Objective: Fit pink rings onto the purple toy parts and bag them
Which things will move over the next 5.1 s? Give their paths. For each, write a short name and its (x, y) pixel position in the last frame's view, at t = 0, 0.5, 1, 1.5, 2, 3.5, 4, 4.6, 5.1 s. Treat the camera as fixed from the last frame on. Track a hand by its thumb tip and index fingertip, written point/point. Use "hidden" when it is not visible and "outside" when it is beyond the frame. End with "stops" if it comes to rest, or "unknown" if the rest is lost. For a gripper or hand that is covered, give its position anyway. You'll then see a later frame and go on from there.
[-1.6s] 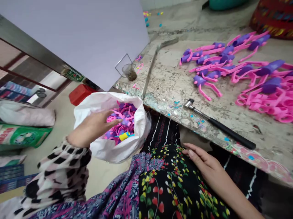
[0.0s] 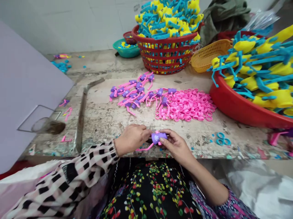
purple toy with pink legs: (157, 138) (167, 134) (160, 131) (157, 130) (123, 116) (146, 129) (147, 132) (148, 144) (152, 147)
pink plastic ring: hidden hidden hidden hidden (136, 129) (154, 137) (158, 140) (171, 145) (175, 144)
left hand: (150, 134)/(150, 134) (167, 141)/(164, 131) (164, 138)/(160, 129) (160, 136)/(156, 129) (130, 121)/(124, 118) (155, 138)/(152, 135) (154, 141)/(151, 137) (150, 151)/(150, 137) (154, 154)/(154, 141)
right hand: (160, 138)/(159, 132) (172, 135)/(170, 130) (176, 120)/(177, 116) (177, 127)/(175, 126) (155, 133)/(152, 133) (156, 142)/(154, 133) (160, 139)/(159, 134) (174, 137)/(165, 145) (174, 134)/(170, 149)

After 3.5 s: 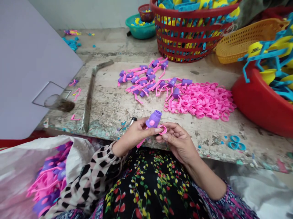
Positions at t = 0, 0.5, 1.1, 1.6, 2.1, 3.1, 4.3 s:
purple toy with pink legs: (153, 120) (155, 123) (154, 135) (158, 139) (157, 135) (160, 140) (161, 141)
pink plastic ring: (162, 130) (166, 133) (180, 140) (185, 141) (181, 138) (179, 140) (176, 139)
left hand: (162, 130)/(159, 127) (162, 133)/(157, 128) (156, 143)/(157, 129) (160, 147)/(161, 133) (159, 146)/(159, 127) (163, 149)/(163, 133) (163, 149)/(162, 135)
right hand: (163, 135)/(163, 125) (169, 133)/(167, 127) (186, 133)/(174, 139) (185, 130)/(179, 145) (185, 134)/(177, 135) (183, 142)/(176, 135) (177, 144)/(176, 134)

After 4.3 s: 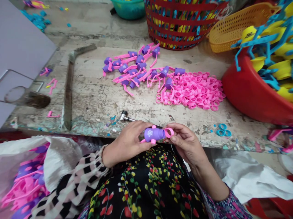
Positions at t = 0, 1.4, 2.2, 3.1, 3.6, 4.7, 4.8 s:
purple toy with pink legs: (153, 134) (154, 135) (153, 136) (151, 141) (151, 143) (150, 146) (150, 146)
pink plastic ring: (169, 132) (164, 134) (161, 136) (160, 140) (160, 144) (160, 148) (160, 147)
left hand: (156, 143)/(155, 128) (149, 138)/(147, 131) (146, 138)/(145, 134) (156, 146)/(154, 138) (155, 146)/(151, 140) (152, 150)/(150, 145) (152, 150)/(149, 145)
right hand: (170, 137)/(169, 126) (164, 138)/(163, 130) (160, 137)/(158, 132) (157, 145)/(156, 134) (156, 150)/(154, 140) (155, 153)/(155, 145) (155, 153)/(155, 144)

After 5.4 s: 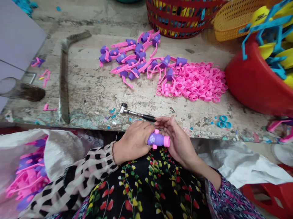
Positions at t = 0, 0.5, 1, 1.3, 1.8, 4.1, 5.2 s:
purple toy with pink legs: (156, 139) (157, 152) (154, 157) (152, 158) (148, 143) (120, 125) (99, 138)
pink plastic ring: (167, 141) (166, 153) (162, 157) (158, 158) (156, 141) (128, 136) (107, 150)
left hand: (153, 140)/(153, 136) (149, 152)/(151, 145) (149, 156)/(151, 151) (147, 159)/(150, 153) (147, 149)/(149, 142) (151, 154)/(123, 107) (113, 151)/(99, 128)
right hand: (172, 116)/(159, 120) (160, 126)/(149, 134) (157, 131)/(147, 138) (151, 135)/(145, 138) (159, 121)/(143, 126) (126, 112)/(116, 98) (136, 116)/(127, 110)

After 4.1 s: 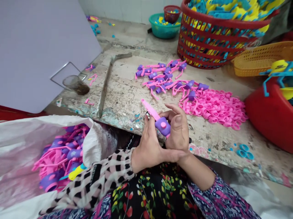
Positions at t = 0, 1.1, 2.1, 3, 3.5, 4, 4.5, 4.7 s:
purple toy with pink legs: (163, 126) (140, 133) hidden hidden hidden hidden hidden hidden
pink plastic ring: (168, 136) (146, 145) hidden hidden hidden hidden hidden hidden
small cluster of purple and pink toys: (142, 71) (142, 71) (142, 71) (142, 71) (147, 69) (147, 71) (147, 80) (150, 82)
left hand: (185, 156)/(161, 113) (151, 146)/(141, 125) (133, 126)/(131, 115) (156, 103)/(157, 92) (159, 73)/(152, 66) (156, 76)/(152, 69) (158, 86)/(153, 77) (159, 82)/(153, 75)
right hand: (177, 116)/(166, 105) (171, 122)/(159, 116) (149, 139)/(144, 139) (173, 128)/(176, 119) stops

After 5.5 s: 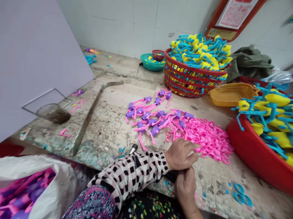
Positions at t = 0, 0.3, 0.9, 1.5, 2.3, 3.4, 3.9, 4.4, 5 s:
purple toy with pink legs: (189, 116) (189, 116) (189, 116) (189, 116) (189, 116) (190, 114) (207, 113) (180, 132) (179, 137)
left hand: (201, 155)/(201, 147) (190, 148)/(195, 143) (193, 160)/(192, 160) (192, 161)/(189, 163) (193, 157)/(191, 159) (192, 156)/(193, 158) (189, 145)/(194, 146) (179, 126)/(182, 126) (179, 124)/(185, 128)
right hand: (183, 169)/(180, 162) (186, 167)/(186, 166) (173, 110)/(173, 106) (162, 101)/(159, 91) (172, 98)/(169, 97) (187, 117)/(186, 113) (204, 117)/(206, 108) (176, 134)/(179, 123) (204, 127)/(202, 123)

